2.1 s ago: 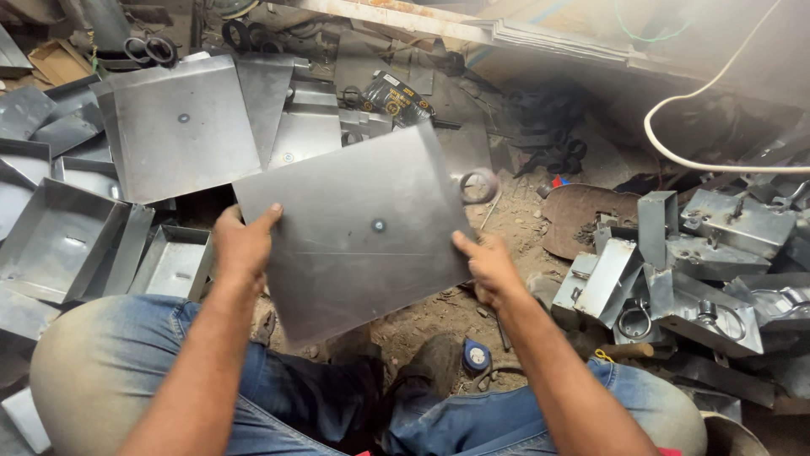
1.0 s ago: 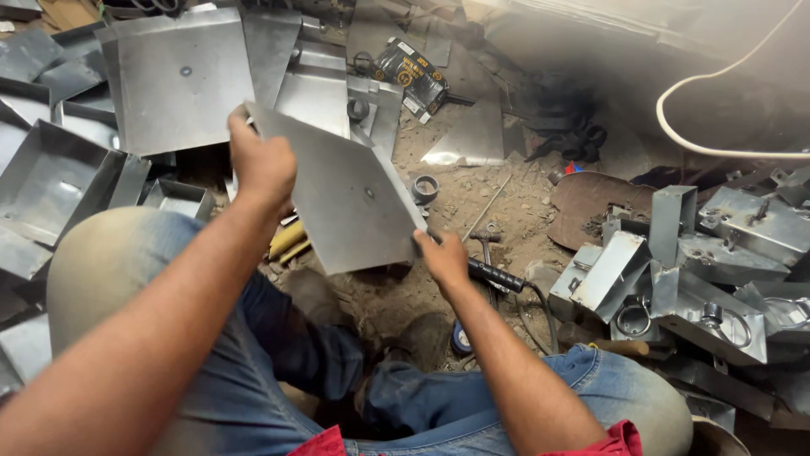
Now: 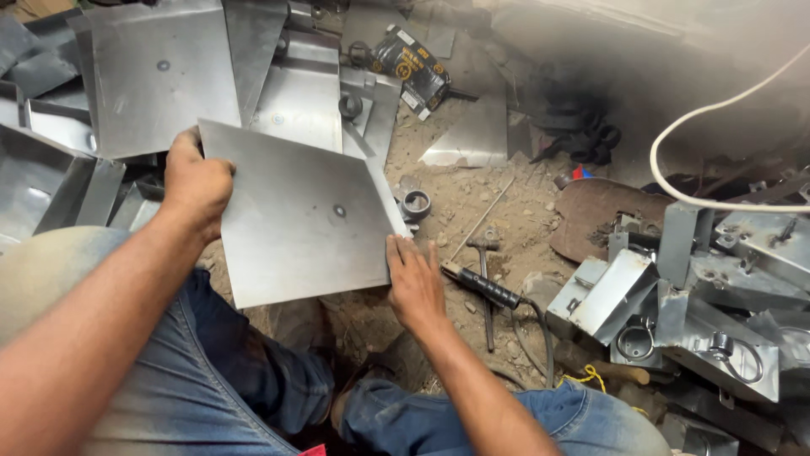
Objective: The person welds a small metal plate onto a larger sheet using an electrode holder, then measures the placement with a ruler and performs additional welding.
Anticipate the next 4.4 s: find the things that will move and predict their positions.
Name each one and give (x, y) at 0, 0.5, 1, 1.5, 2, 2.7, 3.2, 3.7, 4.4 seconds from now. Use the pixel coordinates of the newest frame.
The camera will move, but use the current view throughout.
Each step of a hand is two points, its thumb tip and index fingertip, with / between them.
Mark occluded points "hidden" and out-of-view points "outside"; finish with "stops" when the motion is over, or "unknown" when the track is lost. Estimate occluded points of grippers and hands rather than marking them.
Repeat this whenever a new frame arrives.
flanged steel sheet with attached ring: (308, 215) (305, 227) (304, 226) (304, 235) (290, 250) (289, 255) stops
small steel hammer: (486, 285) (486, 285) (486, 285) (486, 285) (486, 285) (486, 285) (486, 285) (486, 285) (493, 269)
black electrode holder with welding rod: (482, 288) (482, 288) (482, 288) (482, 288) (482, 288) (482, 288) (478, 275) (473, 274) (487, 274)
left hand: (231, 163)/(227, 125) (221, 181)/(209, 144) (232, 175)/(215, 133) (226, 150)/(197, 138) (209, 155)/(171, 159) (307, 179)/(291, 151) (361, 204)/(352, 168) (379, 227)/(383, 192) (336, 256)/(340, 227)
right hand: (408, 273)/(393, 236) (409, 275)/(398, 240) (407, 281)/(396, 244) (407, 283)/(398, 245) (405, 290)/(389, 253) (391, 325)/(384, 260) (500, 299)/(505, 300) (489, 273)/(500, 273) (488, 269)/(499, 260)

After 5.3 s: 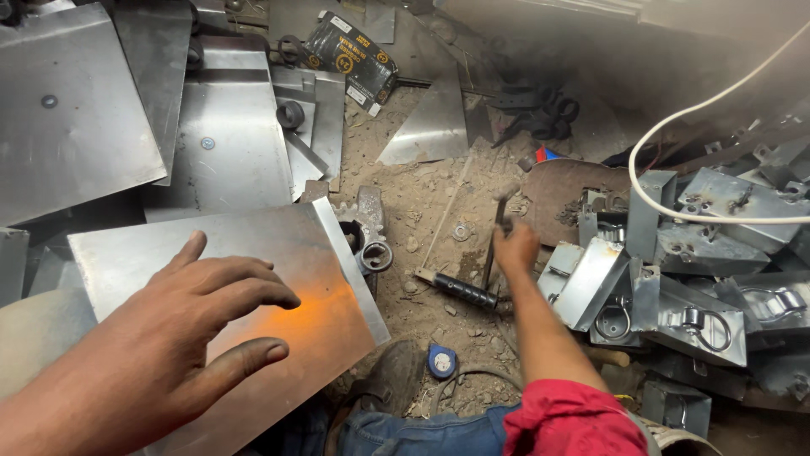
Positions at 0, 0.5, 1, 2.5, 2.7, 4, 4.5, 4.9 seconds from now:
flanged steel sheet with attached ring: (240, 323) (240, 323) (240, 323) (240, 323) (234, 338) (237, 309) stops
small steel hammer: (495, 237) (416, 244) (359, 268) (321, 261) (320, 259) (316, 221) (329, 215) (329, 206)
left hand: (281, 346)/(285, 308) (381, 276)/(433, 167) (369, 250)/(356, 238) (343, 237)/(339, 231) (342, 231)/(341, 227) (327, 196)/(329, 196) (349, 181)/(350, 181) (340, 177)/(336, 178)
right hand: (496, 227)/(499, 223) (414, 230)/(410, 214) (344, 239)/(347, 230) (364, 303)/(392, 293) (287, 455)/(302, 359) (308, 352)/(281, 329) (322, 359)/(284, 317) (317, 350)/(284, 308)

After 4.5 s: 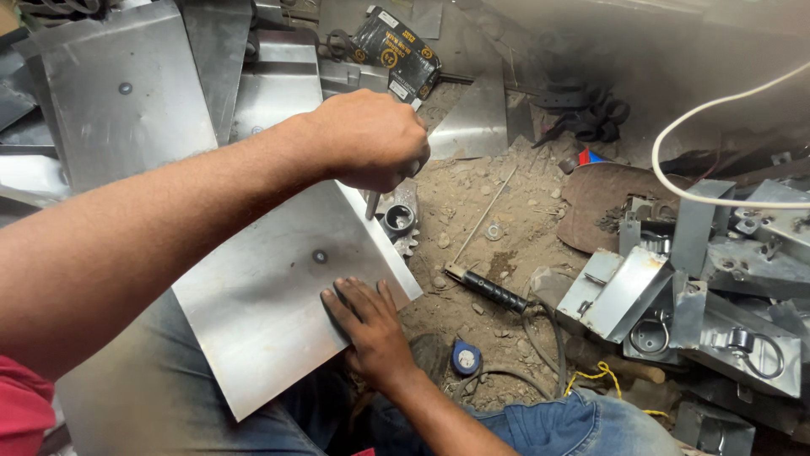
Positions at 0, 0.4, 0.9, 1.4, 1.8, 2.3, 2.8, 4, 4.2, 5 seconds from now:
black electrode holder with welding rod: (489, 289) (489, 289) (489, 289) (489, 289) (489, 289) (489, 289) (480, 283) (597, 316) (610, 352) (536, 391)
right hand: (354, 338)/(322, 294) (350, 328)/(322, 286) (340, 358)/(319, 293) (370, 326)/(342, 276) (369, 327)/(340, 278) (363, 342)/(341, 281) (477, 302)/(491, 274) (556, 347)/(590, 321) (572, 376)/(607, 320) (499, 410)/(525, 354)

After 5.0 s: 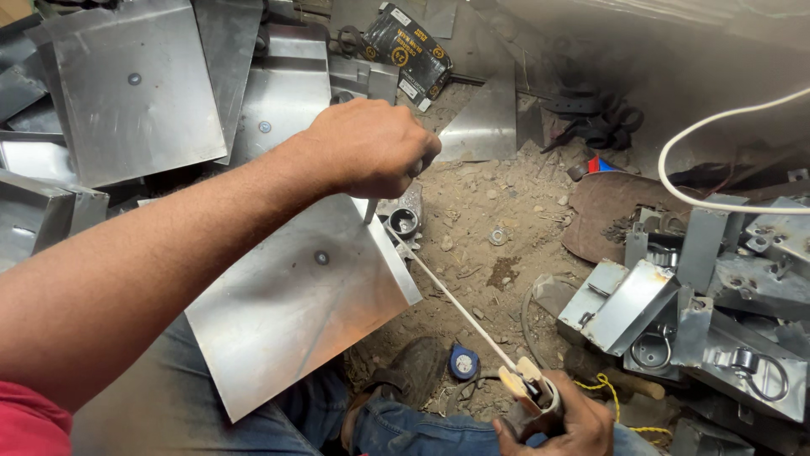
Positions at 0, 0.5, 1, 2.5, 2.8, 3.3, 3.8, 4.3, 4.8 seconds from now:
left hand: (393, 170)/(409, 167) (400, 168)/(403, 170) (403, 167)/(412, 169) (407, 172)/(407, 163) (410, 166)/(407, 165) (406, 175)/(410, 164) (405, 173)/(406, 166) (405, 171)/(407, 163) (409, 168)/(413, 165)
right hand: (497, 417)/(524, 361) (496, 421)/(524, 364) (492, 426)/(517, 377) stops

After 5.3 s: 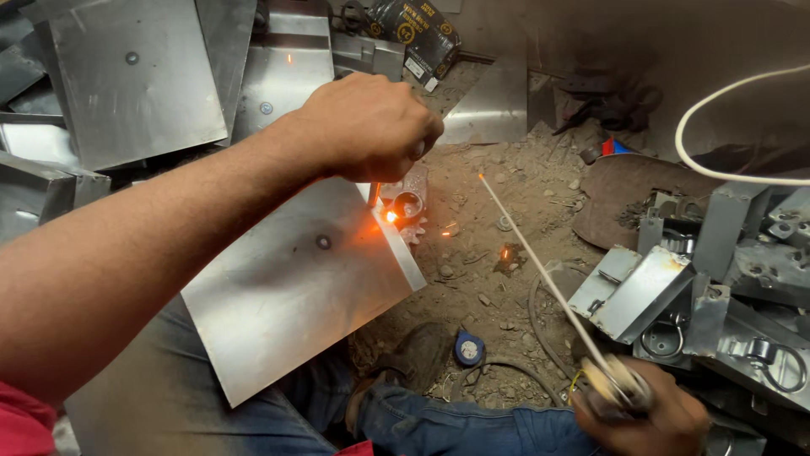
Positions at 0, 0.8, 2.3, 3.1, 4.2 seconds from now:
flanged steel sheet with attached ring: (285, 271) (285, 271) (285, 271) (294, 251) (260, 219)
small steel hammer: (376, 187) (371, 192) (517, 300) (528, 295) (500, 307)
black electrode holder with welding rod: (614, 390) (477, 263) stops
left hand: (400, 152)/(405, 153) (381, 159)/(398, 156) (216, 200)/(177, 172) (212, 204)/(159, 192) (196, 154)/(174, 109)
right hand: (577, 399)/(615, 363) (489, 276)/(491, 263) (484, 290)/(474, 292) (516, 280)/(513, 263) (472, 294)/(476, 287)

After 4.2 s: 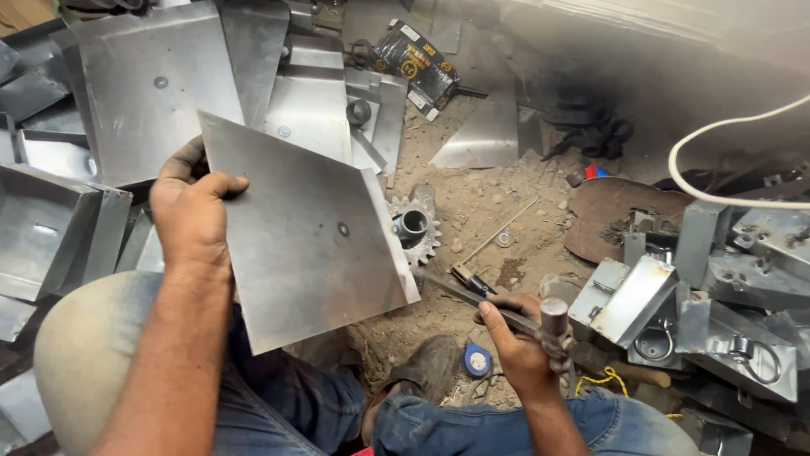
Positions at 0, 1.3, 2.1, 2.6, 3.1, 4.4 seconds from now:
small steel hammer: (509, 319) (473, 310) (452, 291) (467, 302) (467, 294) (446, 297)
left hand: (237, 178)/(217, 138) (243, 207)/(215, 153) (246, 217)/(211, 160) (244, 215)/(211, 160) (241, 210)/(213, 151) (241, 218)/(215, 163)
right hand: (483, 308)/(486, 302) (455, 295)/(460, 281) (437, 284)/(439, 272) (452, 286)/(452, 276) (447, 282)/(446, 272) (437, 285)/(437, 272)

